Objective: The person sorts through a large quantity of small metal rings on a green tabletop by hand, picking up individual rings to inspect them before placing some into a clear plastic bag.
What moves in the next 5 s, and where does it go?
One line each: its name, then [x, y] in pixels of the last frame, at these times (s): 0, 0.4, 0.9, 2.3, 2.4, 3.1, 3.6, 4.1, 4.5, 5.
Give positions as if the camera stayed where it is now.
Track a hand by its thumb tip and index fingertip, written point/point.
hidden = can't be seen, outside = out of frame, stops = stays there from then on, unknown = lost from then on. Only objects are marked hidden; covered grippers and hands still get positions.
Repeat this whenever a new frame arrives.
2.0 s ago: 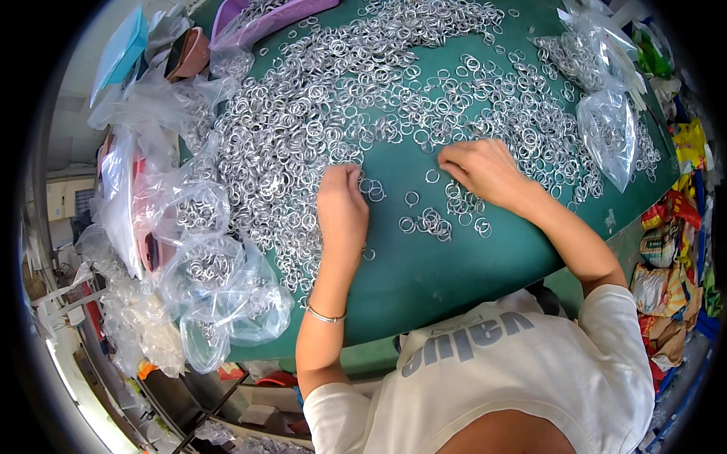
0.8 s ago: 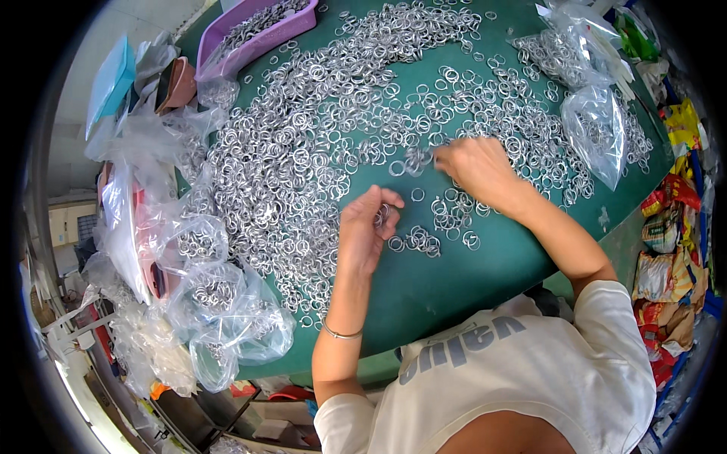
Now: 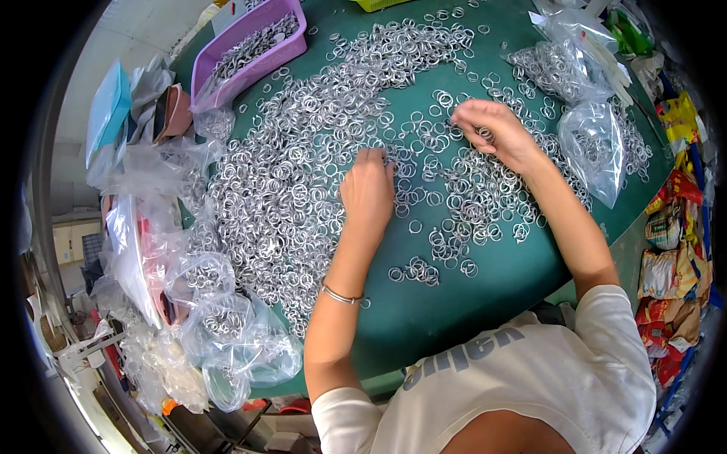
handful of silver metal rings: [484, 134] [469, 131] [478, 143] hidden hidden hidden [437, 180] [441, 184] [427, 176] [410, 165]
small bunch of silver metal rings: hidden hidden [363, 209] hidden hidden hidden [379, 232] [378, 234] hidden hidden
left hand: [388, 162]/[381, 154] [373, 179]/[368, 174] [380, 194]/[383, 193] [377, 171]/[373, 164] [377, 171]/[372, 167] [384, 190]/[392, 191] [381, 202]/[390, 202] [395, 214]/[397, 215] [406, 240]/[401, 236] [352, 200]/[342, 193]
right hand: [463, 117]/[455, 121] [444, 134]/[443, 136] [455, 151]/[459, 158] [392, 169]/[395, 161] [392, 169]/[395, 161] [414, 194]/[405, 184] [404, 186]/[406, 193] [409, 191]/[420, 194] [383, 157]/[388, 148] [400, 138]/[397, 154]

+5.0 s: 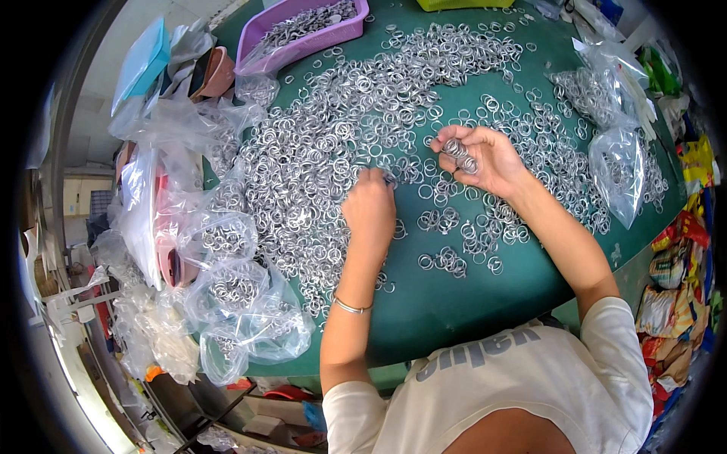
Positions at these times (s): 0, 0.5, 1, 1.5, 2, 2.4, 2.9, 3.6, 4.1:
left hand: [391, 183]/[382, 175] [373, 211]/[371, 214] [373, 210]/[367, 196] [366, 199]/[348, 188] [423, 242]/[418, 231] [369, 249]/[359, 236] [398, 258]/[395, 246] [430, 279]/[423, 264] [406, 294]/[394, 275]
right hand: [454, 129]/[448, 144] [446, 161]/[444, 155] [446, 193]/[443, 175] [442, 194]/[444, 181] [445, 198]/[445, 186] [434, 194]/[435, 183] [454, 187]/[454, 177] [444, 219]/[446, 205] [443, 204]/[444, 195]

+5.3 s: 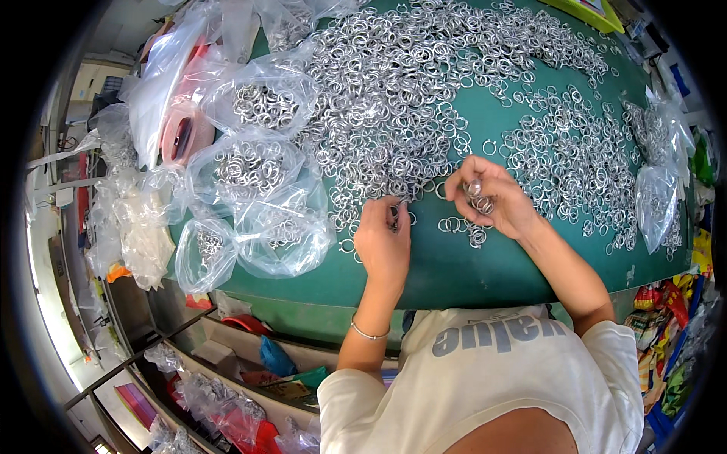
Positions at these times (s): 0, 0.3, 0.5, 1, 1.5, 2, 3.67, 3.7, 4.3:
handful of silver metal rings: [478, 197] [478, 191] [449, 209] [461, 228] [466, 243] [467, 242] hidden hidden hidden
small bunch of silver metal rings: [393, 216] [383, 231] [390, 231] [398, 238] [403, 244] [413, 243] hidden hidden [392, 259]
left hand: [398, 206]/[394, 202] [400, 220]/[399, 211] [402, 218]/[402, 214] [421, 227]/[418, 224] [423, 233]/[422, 231] [428, 232]/[433, 233] [420, 244]/[434, 252] [420, 244]/[434, 251] [384, 232]/[407, 247]
right hand: [475, 191]/[461, 178] [457, 167]/[447, 176] [419, 225]/[419, 219] [430, 206]/[434, 214] [436, 222]/[443, 232] [440, 218]/[447, 233] [441, 254]/[448, 254] [441, 255]/[448, 254] [464, 198]/[475, 195]

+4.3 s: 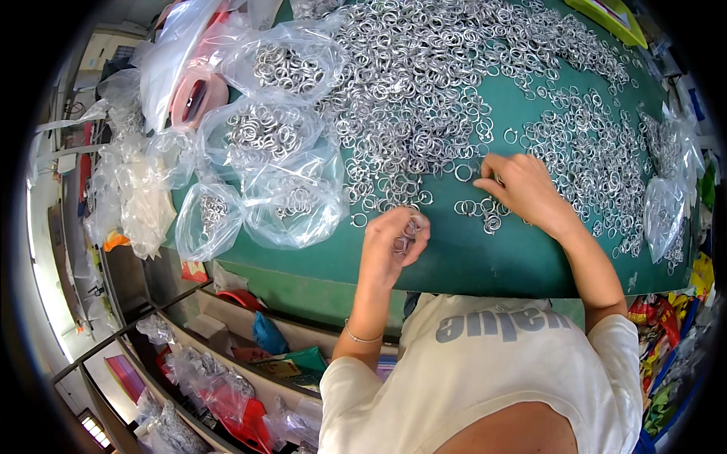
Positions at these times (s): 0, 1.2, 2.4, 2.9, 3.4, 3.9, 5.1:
handful of silver metal rings: hidden hidden [488, 163] [482, 187] [470, 187] hidden hidden
small bunch of silver metal rings: [406, 236] hidden hidden [409, 228] [406, 230] hidden [370, 213]
left hand: [400, 208]/[421, 226] [458, 227]/[459, 217] [426, 176]/[418, 166] [414, 210]/[426, 201] [396, 208]/[408, 212] [384, 176]/[365, 158] [378, 190]/[370, 182]
right hand: [481, 183]/[493, 181] [487, 172]/[487, 151] [471, 130]/[473, 150] [463, 155]/[452, 175] [459, 146]/[447, 165] [408, 167]/[394, 139] [471, 163]/[460, 150]

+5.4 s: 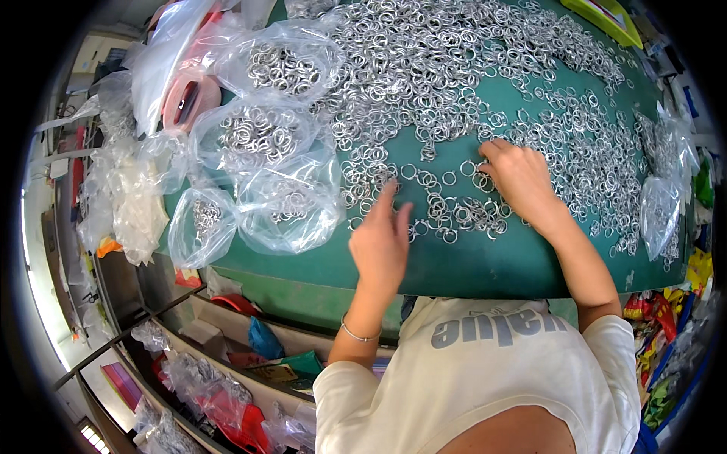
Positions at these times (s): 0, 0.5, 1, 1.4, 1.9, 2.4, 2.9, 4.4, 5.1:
handful of silver metal rings: hidden hidden hidden [487, 193] [475, 184] [464, 175] [449, 164] [329, 215] [415, 174]
small bunch of silver metal rings: hidden hidden hidden hidden hidden hidden [379, 233] [371, 262] [371, 265]
left hand: [405, 207]/[394, 186] [438, 245]/[430, 224] [423, 233]/[411, 216] [440, 250]/[432, 233] [432, 251]/[413, 224] [387, 226]/[370, 205] [397, 217]/[388, 203] [384, 243]/[367, 235] [365, 243]/[379, 232]
right hand: [481, 169]/[486, 157] [471, 161]/[471, 153] [436, 191]/[436, 180] [468, 173]/[459, 187] [466, 189]/[468, 178] [452, 181]/[451, 175] [424, 170]/[418, 161] [308, 226]/[318, 208] [391, 180]/[396, 179]

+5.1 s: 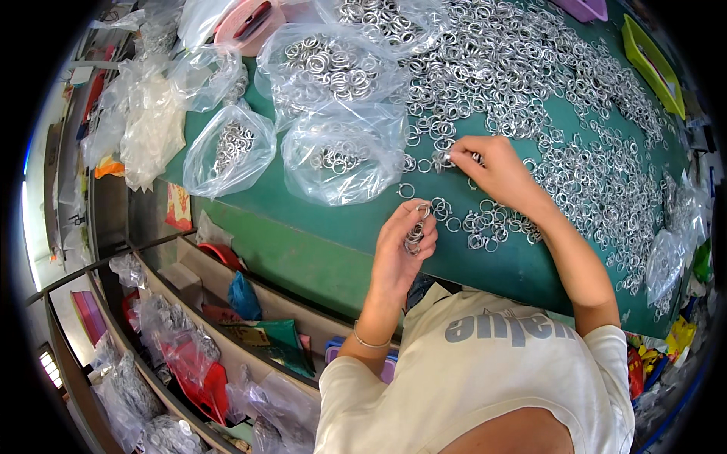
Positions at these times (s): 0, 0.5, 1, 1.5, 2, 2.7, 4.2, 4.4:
handful of silver metal rings: [477, 159] [487, 190] [496, 225] [519, 168] [498, 131] [500, 170] [526, 143] hidden
small bunch of silver metal rings: [413, 236] [424, 236] [450, 235] [437, 216] [424, 198] [423, 215] [391, 224] hidden
left hand: [414, 211]/[429, 204] [430, 214]/[443, 204] [473, 221]/[477, 206] [439, 142]/[419, 126] [442, 182]/[437, 182] [420, 187]/[429, 197] [410, 208]/[395, 195] [413, 209]/[402, 193]
right hand: [454, 158]/[455, 158] [505, 155]/[508, 147] [489, 202]/[483, 209] [492, 166]/[485, 167] [481, 127]/[481, 123] [477, 176]/[469, 158] [511, 114]/[497, 110] [447, 139]/[446, 130]

